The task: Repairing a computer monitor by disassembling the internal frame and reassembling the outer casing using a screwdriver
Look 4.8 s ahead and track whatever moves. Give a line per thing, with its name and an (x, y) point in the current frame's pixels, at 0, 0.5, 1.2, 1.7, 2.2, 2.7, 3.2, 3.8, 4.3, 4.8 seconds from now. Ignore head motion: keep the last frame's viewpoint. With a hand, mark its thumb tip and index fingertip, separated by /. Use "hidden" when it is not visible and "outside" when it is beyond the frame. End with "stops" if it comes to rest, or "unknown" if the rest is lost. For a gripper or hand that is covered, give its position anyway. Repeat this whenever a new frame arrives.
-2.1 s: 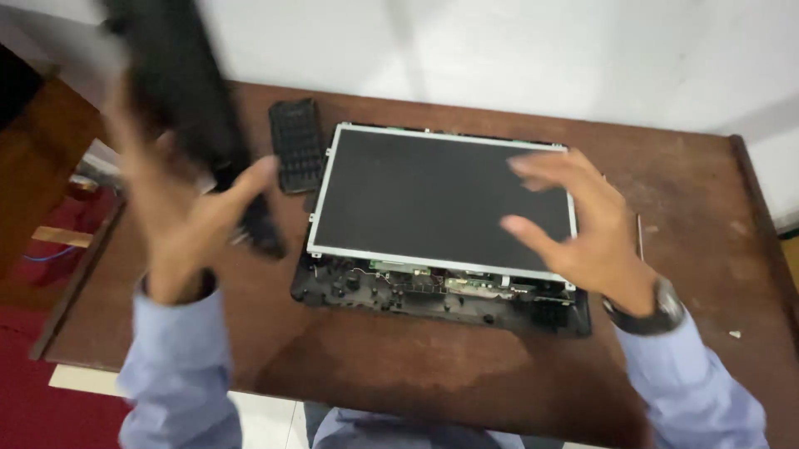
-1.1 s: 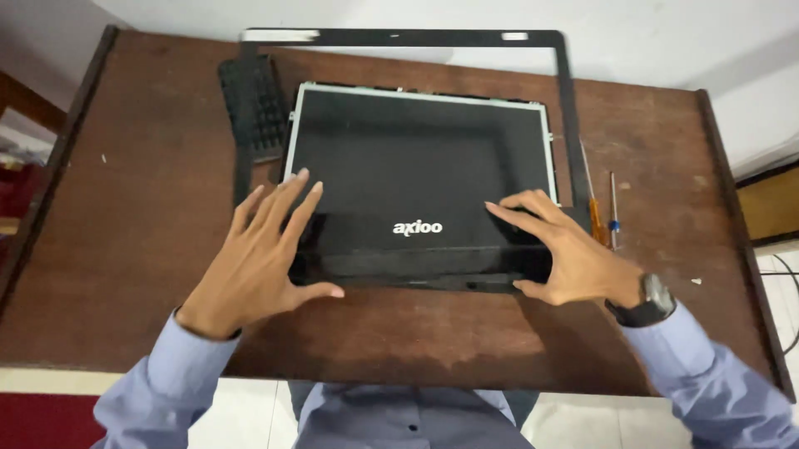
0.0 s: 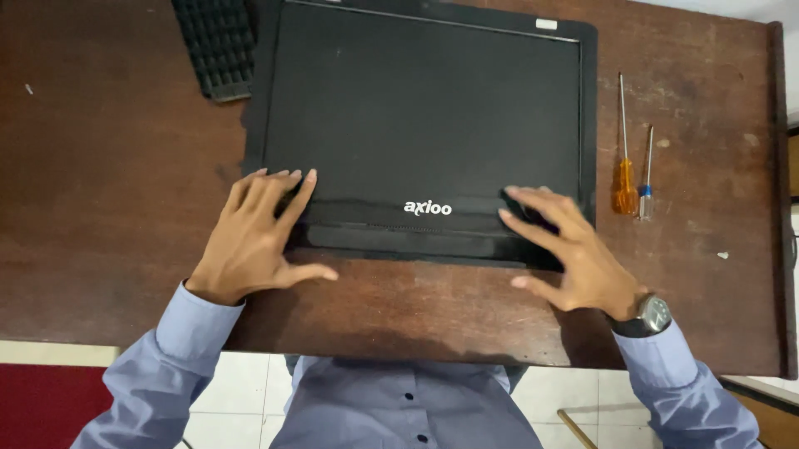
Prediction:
black monitor front bezel: (422, 131) (418, 136) (419, 171) (417, 206) (420, 209) (421, 214) (420, 210) (420, 210) (423, 210) (416, 205)
black Axioo monitor body: (422, 131) (418, 136) (420, 169) (417, 202) (420, 205) (421, 210) (421, 208) (421, 207) (424, 206) (416, 205)
left hand: (333, 275)/(313, 179) (244, 137)/(251, 172) (249, 88)/(262, 127) (256, 65)/(263, 111) (274, 45)/(253, 65) (342, 39)/(319, 60) (427, 43)/(403, 63) (428, 53)/(409, 60) (239, 99)/(215, 131) (241, 173)/(240, 207)
right hand: (513, 271)/(507, 213) (590, 151)/(576, 177) (587, 107)/(577, 133) (595, 93)/(577, 120) (573, 67)/(571, 92) (519, 55)/(533, 96) (435, 38)/(454, 75) (440, 48)/(450, 66) (592, 135)/(598, 136) (593, 195)/(582, 210)

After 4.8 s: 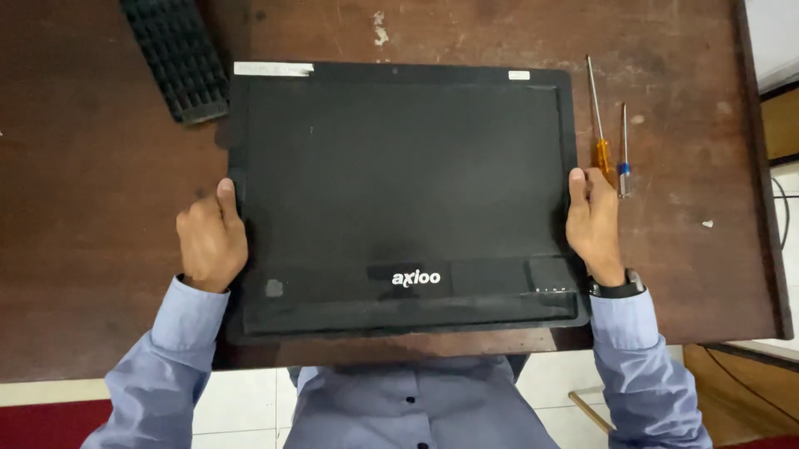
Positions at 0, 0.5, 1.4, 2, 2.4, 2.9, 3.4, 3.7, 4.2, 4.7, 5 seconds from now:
black monitor front bezel: (404, 197) (403, 190) (413, 207) (411, 197) (412, 204) (509, 201) (791, 56) outside hidden hidden hidden
black Axioo monitor body: (404, 197) (404, 190) (414, 205) (411, 195) (412, 200) (509, 198) (795, 59) outside (436, 231) (376, 177) (399, 180)
left hand: (223, 181)/(226, 217) (227, 265)/(237, 295) (317, 349)/(328, 357) (233, 168)/(246, 211) (230, 131)/(237, 151) (259, 128)/(273, 156) (475, 116)/(458, 115) (547, 158)/(537, 108) unknown
right hand: (582, 169)/(572, 185) (572, 241)/(572, 262) (588, 306)/(589, 292) (582, 173)/(575, 213) (558, 143)/(553, 153) (744, 111)/(771, 72) outside outside outside (501, 86)/(520, 62) (540, 152)/(546, 136)

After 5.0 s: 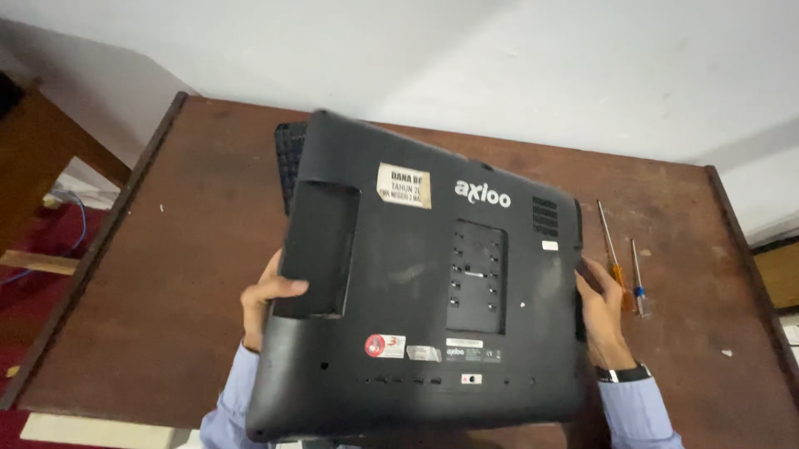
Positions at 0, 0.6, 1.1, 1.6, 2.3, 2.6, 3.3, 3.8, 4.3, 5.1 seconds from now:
black Axioo monitor body: (437, 274) (460, 289) stops
left hand: (307, 277)/(299, 227) (335, 255)/(322, 212) (343, 259)/(312, 215) (414, 283)/(404, 216) (460, 351)/(458, 268) (467, 309)/(436, 307) (302, 179)/(297, 156) (295, 178)/(293, 169) (289, 165)/(290, 160) (289, 159)/(285, 154)
right hand: (570, 270)/(574, 255) (585, 277)/(600, 256) (578, 282)/(601, 255) (581, 296)/(607, 252) (567, 316)/(582, 267) (595, 327)/(624, 351) (620, 279)/(636, 267) (618, 287)/(632, 278) (615, 286)/(625, 276) (614, 286)/(622, 277)

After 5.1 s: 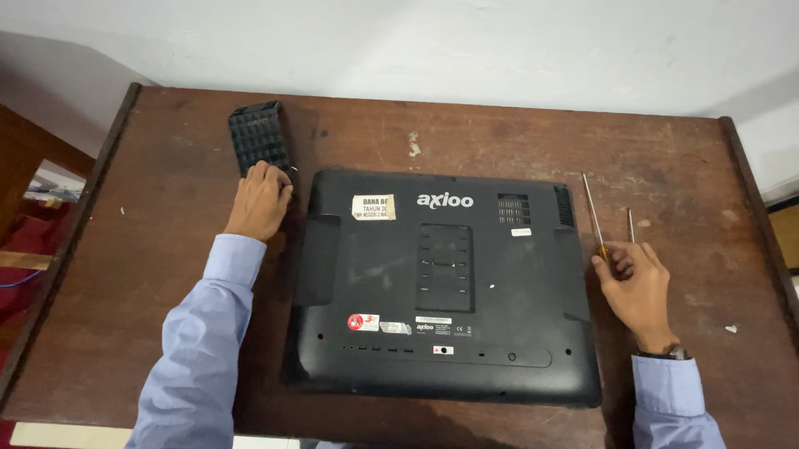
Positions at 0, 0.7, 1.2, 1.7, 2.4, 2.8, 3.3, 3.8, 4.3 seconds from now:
orange-handled screwdriver: (601, 241) (601, 241) (600, 243) (626, 212) (520, 242) (519, 244) (456, 212) (283, 209) (283, 219)
small metal screw: hidden hidden hidden hidden (346, 242) (321, 248) (278, 255) (271, 257) hidden
left hand: (288, 187)/(285, 183) (284, 186)/(284, 183) (415, 269)/(411, 274) (428, 298)/(431, 306) (330, 249)/(332, 238) (311, 253)/(313, 244) (277, 263)/(273, 260) (272, 265)/(258, 245) (289, 277)/(268, 238)
right hand: (598, 260)/(605, 250) (599, 262)/(606, 250) (598, 260)/(604, 250) (634, 236)/(642, 230) (561, 233)/(570, 221) (583, 215)/(581, 214) (471, 189)/(469, 185) (258, 218)/(215, 149) (255, 217)/(237, 173)

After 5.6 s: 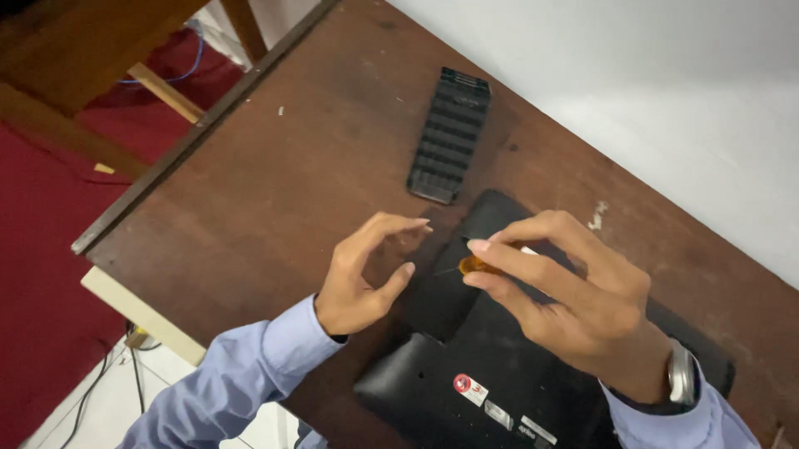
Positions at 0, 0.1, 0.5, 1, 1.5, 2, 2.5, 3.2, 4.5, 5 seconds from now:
orange-handled screwdriver: (467, 266) (470, 265) (495, 265) hidden hidden hidden hidden hidden (465, 277) (467, 283)
left hand: (413, 261)/(424, 227) (427, 263)/(440, 221) (482, 280)/(486, 214) (486, 280)/(480, 193) (472, 266)/(473, 222) (478, 277)/(469, 214) (477, 285)/(469, 212) (489, 295)/(478, 225) (477, 290)/(474, 245) (422, 281)/(426, 278)
right hand: (474, 271)/(476, 250) (489, 264)/(483, 241) (444, 284)/(524, 266) (465, 264)/(484, 241) (474, 276)/(475, 270) (443, 267)/(482, 241) (492, 289)/(481, 277) (527, 281)/(483, 286) (474, 313)/(459, 275) (476, 298)/(490, 256)

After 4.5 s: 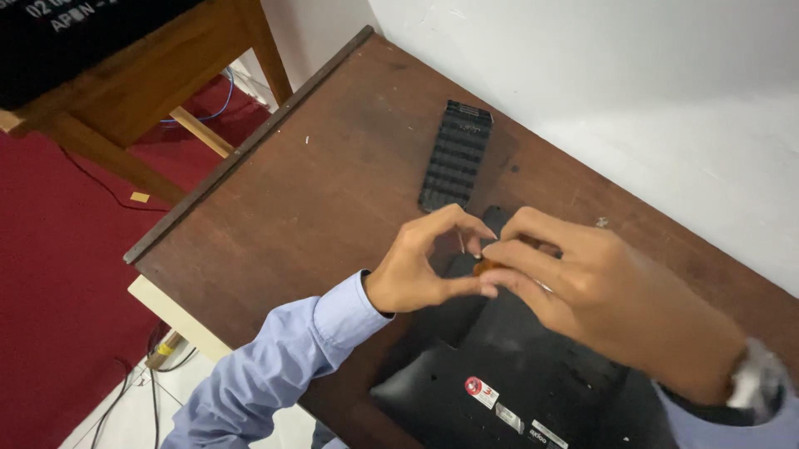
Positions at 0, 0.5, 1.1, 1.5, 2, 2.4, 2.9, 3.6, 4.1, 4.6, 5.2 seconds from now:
orange-handled screwdriver: (482, 267) (484, 268) (487, 258) (485, 255) (473, 250) (474, 256) (473, 257) (474, 249) (484, 250) (469, 254) (470, 251)
left hand: (492, 282)/(488, 242) (439, 289)/(444, 285) (441, 281)/(441, 280) (439, 286)/(444, 285) (441, 286)/(444, 276) (437, 283)/(449, 271) (436, 283)/(450, 272) (436, 283)/(450, 273) (444, 285)/(451, 287) stops
right hand: (491, 294)/(477, 261) (492, 283)/(504, 244) (490, 280)/(495, 233) (501, 266)/(494, 239) (497, 259)/(484, 225) (483, 275)/(490, 244) (489, 267)/(493, 245) (510, 257)/(489, 257) (496, 266)/(493, 235) (499, 278)/(482, 256) (514, 270)/(493, 255)

